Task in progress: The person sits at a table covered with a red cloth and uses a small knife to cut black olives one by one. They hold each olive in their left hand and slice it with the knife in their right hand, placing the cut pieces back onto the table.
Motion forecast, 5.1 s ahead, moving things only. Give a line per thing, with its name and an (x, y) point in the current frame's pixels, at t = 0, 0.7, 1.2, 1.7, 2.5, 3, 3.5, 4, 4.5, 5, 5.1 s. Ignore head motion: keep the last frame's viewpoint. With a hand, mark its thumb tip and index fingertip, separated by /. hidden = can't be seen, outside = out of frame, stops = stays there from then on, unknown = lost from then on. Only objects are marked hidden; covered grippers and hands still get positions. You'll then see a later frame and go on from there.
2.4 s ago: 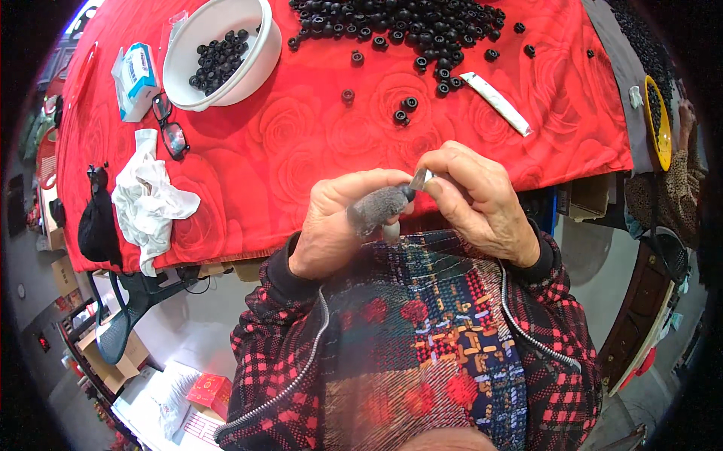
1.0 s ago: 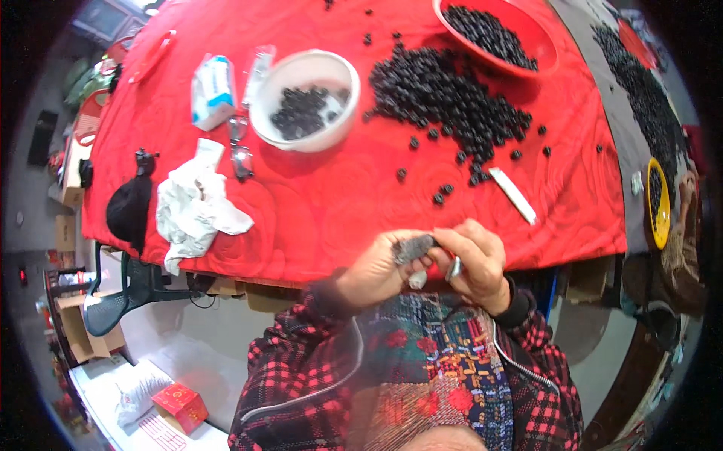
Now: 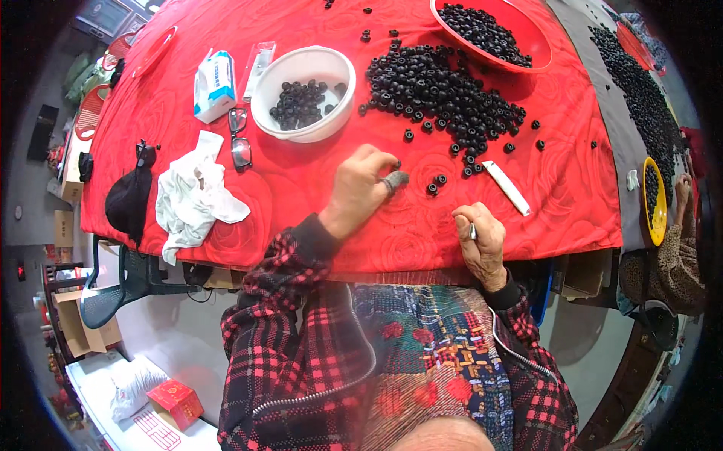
small knife with white-wrapped handle: (472, 231) (460, 229) (482, 218) (481, 251) (466, 232) (456, 230) (454, 229) (454, 230) (451, 238) stops
black olive-like piece: (396, 165) (421, 183) (442, 199) (444, 236) stops
left hand: (398, 171)/(394, 162) (402, 152)/(401, 145) (425, 186)/(439, 197) (428, 228)/(443, 235) (431, 244)/(444, 232) (428, 251)/(444, 233) (430, 252)/(446, 230) (432, 251)/(448, 232) (430, 248)/(445, 243) (429, 244)/(443, 241) (423, 232)/(435, 232)
right hand: (458, 216)/(460, 216) (449, 220)/(453, 215) (449, 215)/(455, 192) (439, 250)/(444, 225) (469, 239)/(464, 227) (460, 239)/(461, 224) (460, 236)/(457, 223) (458, 239)/(457, 227) (455, 244)/(454, 233) (455, 242)/(453, 236) (451, 253)/(449, 247)

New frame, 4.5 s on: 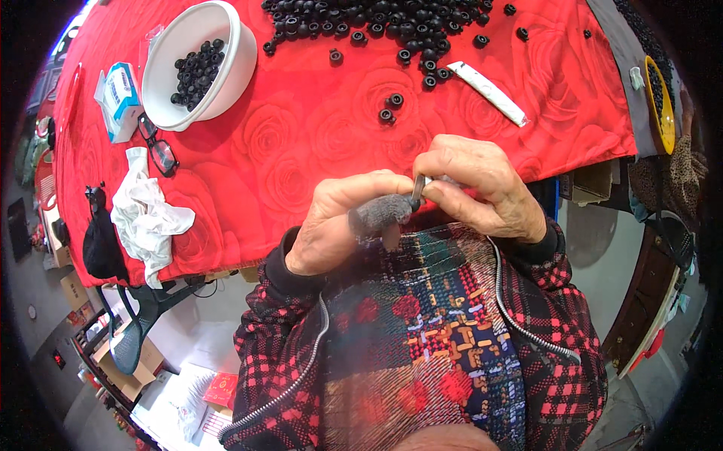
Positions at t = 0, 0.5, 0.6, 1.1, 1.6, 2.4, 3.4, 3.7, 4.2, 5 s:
small knife with white-wrapped handle: (421, 185) (421, 182) (421, 186) (427, 205) (447, 213) (432, 220) (424, 183) (424, 178) (422, 176) (408, 169)
black olive-like piece: (412, 203) (414, 199) (411, 194) (398, 185) (397, 191) (407, 212) (411, 198) (412, 196) (409, 189) (398, 187)
left hand: (395, 206)/(416, 190) (393, 199)/(413, 187) (382, 184)/(401, 176) (382, 184)/(399, 167) (392, 208)/(393, 179) (397, 232)/(412, 209) (387, 196)/(411, 187) (388, 194)/(411, 183) (392, 188)/(409, 180) (376, 191)/(396, 178)
right hand: (429, 192)/(424, 177) (428, 188)/(425, 180) (428, 202)/(423, 194) (423, 215)/(407, 174) (431, 228)/(426, 187) (413, 227)/(400, 189) (429, 192)/(426, 179) (428, 188)/(424, 177) (425, 186)/(422, 174) (414, 176)/(412, 167)

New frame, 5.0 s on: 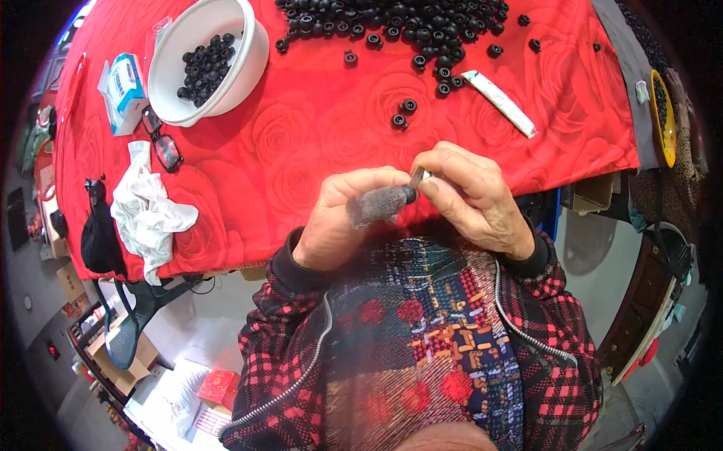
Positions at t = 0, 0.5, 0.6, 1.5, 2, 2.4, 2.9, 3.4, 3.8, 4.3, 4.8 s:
small knife with white-wrapped handle: (420, 177) (423, 183) (423, 181) (434, 242) (444, 255) (449, 215) (419, 187) (438, 193) (441, 245) (456, 206) (424, 189)
black olive-like piece: (409, 194) (412, 196) (413, 195) (399, 197) (395, 199) (394, 206) (390, 205) (393, 195) (407, 227) (407, 207) (408, 206)
left hand: (387, 198)/(407, 185) (392, 198)/(413, 188) (393, 196)/(413, 187) (375, 189)/(404, 191) (371, 201)/(391, 181) (382, 220)/(391, 195) (389, 221)/(390, 193) (365, 196)/(379, 173) (390, 218)/(411, 207) (396, 215)/(411, 198) (395, 212)/(410, 195)
right hand: (426, 185)/(424, 175) (428, 190)/(424, 180) (428, 190)/(424, 180) (406, 217)/(401, 187) (407, 219)/(414, 213) (441, 230)/(429, 194) (413, 203)/(413, 185) (395, 212)/(401, 183) (407, 242)/(403, 216) (450, 219)/(440, 190) (433, 197)/(429, 180)

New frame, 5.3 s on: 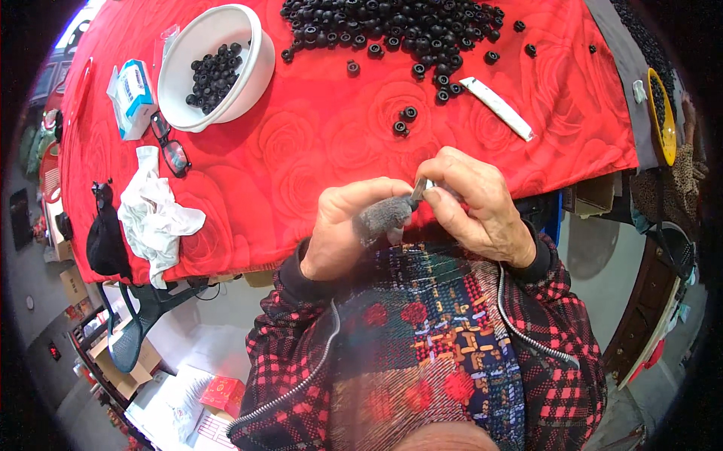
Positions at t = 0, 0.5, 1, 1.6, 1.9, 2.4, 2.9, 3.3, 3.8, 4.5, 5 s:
small knife with white-wrapped handle: (423, 187) (428, 248) (441, 233) (491, 173) (486, 178) (457, 195) (472, 222) (475, 237) (450, 192) (440, 191) (440, 193)
black olive-like piece: (411, 203) (394, 179) (382, 181) hidden hidden hidden hidden hidden hidden hidden hidden
black olive-like piece: (400, 127) (400, 127) (400, 127) (400, 127) (403, 119) (420, 174) (426, 227) (430, 230) (424, 211) (428, 209) (430, 209)
left hand: (393, 206)/(411, 191) (388, 189)/(401, 178) (354, 180)/(370, 169) (368, 123)/(368, 109) (407, 129)/(399, 117) (392, 163)/(416, 171) (413, 222)/(432, 224) (425, 238)/(436, 223) (410, 215)/(428, 202) (406, 210)/(427, 197) (404, 207)/(427, 194)
right hand: (432, 194)/(429, 182) (442, 232)/(436, 227) (406, 198)/(408, 184) (467, 156)/(471, 151) (462, 161)/(466, 156) (416, 188)/(422, 162) (424, 243)/(422, 214) (423, 254)/(418, 212) (458, 195)/(450, 191) (446, 196)/(443, 191) (447, 196)/(442, 192)

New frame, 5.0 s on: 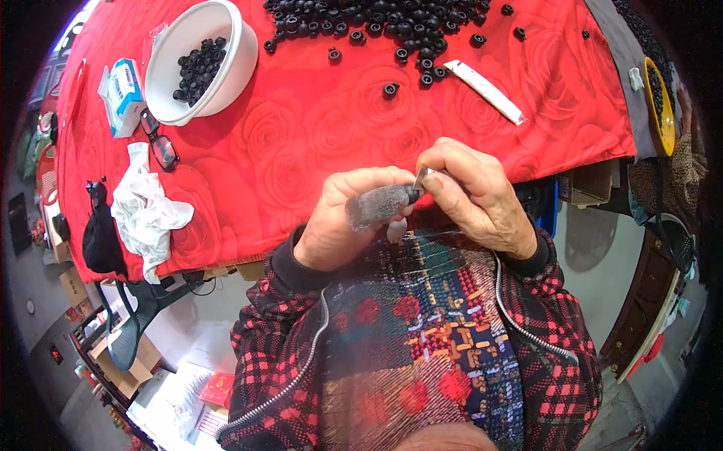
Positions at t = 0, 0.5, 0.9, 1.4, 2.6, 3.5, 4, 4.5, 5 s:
small knife with white-wrapped handle: (423, 177) (421, 174) (418, 173) (415, 171) (428, 161) (408, 169) (407, 164) (433, 182) (443, 230)
black olive-like piece: (412, 194) (410, 189) (407, 187) (405, 183) (383, 158) (393, 181) (395, 176) (389, 170) (397, 182)
left hand: (385, 192)/(411, 178) (383, 189)/(407, 175) (382, 188)/(405, 171) (383, 184)/(403, 171) (370, 158)/(388, 156) (377, 187)/(398, 172) (378, 180)/(397, 168) (370, 167)/(389, 162) (379, 183)/(401, 170)
right hand: (430, 180)/(425, 176) (427, 177)/(424, 171) (424, 175)/(422, 171) (422, 176)/(418, 173) (428, 169)/(424, 165) (411, 177)/(410, 165) (409, 173)/(409, 162) (401, 190)/(398, 149) (398, 200)/(404, 176)

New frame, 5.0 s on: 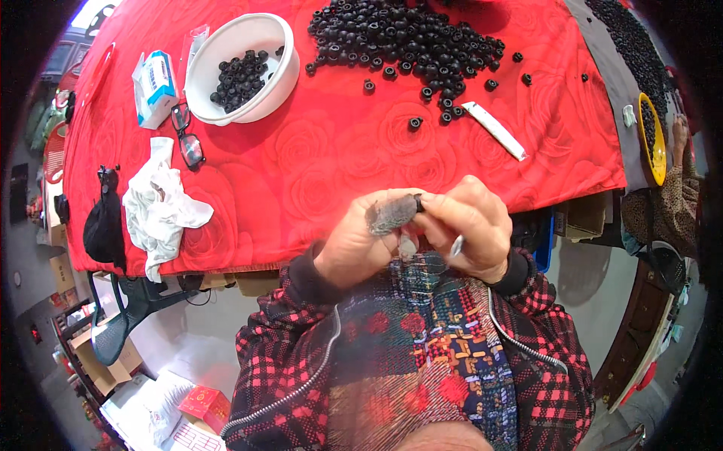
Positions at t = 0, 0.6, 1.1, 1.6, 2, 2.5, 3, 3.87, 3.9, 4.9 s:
small knife with white-wrapped handle: (458, 245) (433, 244) (430, 194) (416, 184) (419, 183) (421, 183) (447, 200) (439, 246) (440, 246) (429, 196)
black olive-like piece: (418, 203) (402, 207) (400, 201) (402, 197) (404, 193) (408, 193) (397, 182) (421, 233) (422, 233) (419, 210)
left hand: (401, 203)/(420, 194) (389, 218)/(402, 196) (386, 210)/(399, 190) (384, 201)/(401, 184) (387, 200)/(401, 182) (391, 198)/(406, 183) (388, 190)/(398, 179) (406, 248)/(424, 230) (406, 249)/(424, 232) (397, 207)/(418, 198)
right hand: (419, 218)/(429, 196) (430, 260)/(416, 256) (437, 207)/(421, 192) (424, 192)/(421, 176) (426, 192)/(422, 177) (429, 190)/(424, 175) (442, 214)/(435, 201) (428, 249)/(421, 221) (428, 250)/(421, 221) (437, 206)/(429, 189)

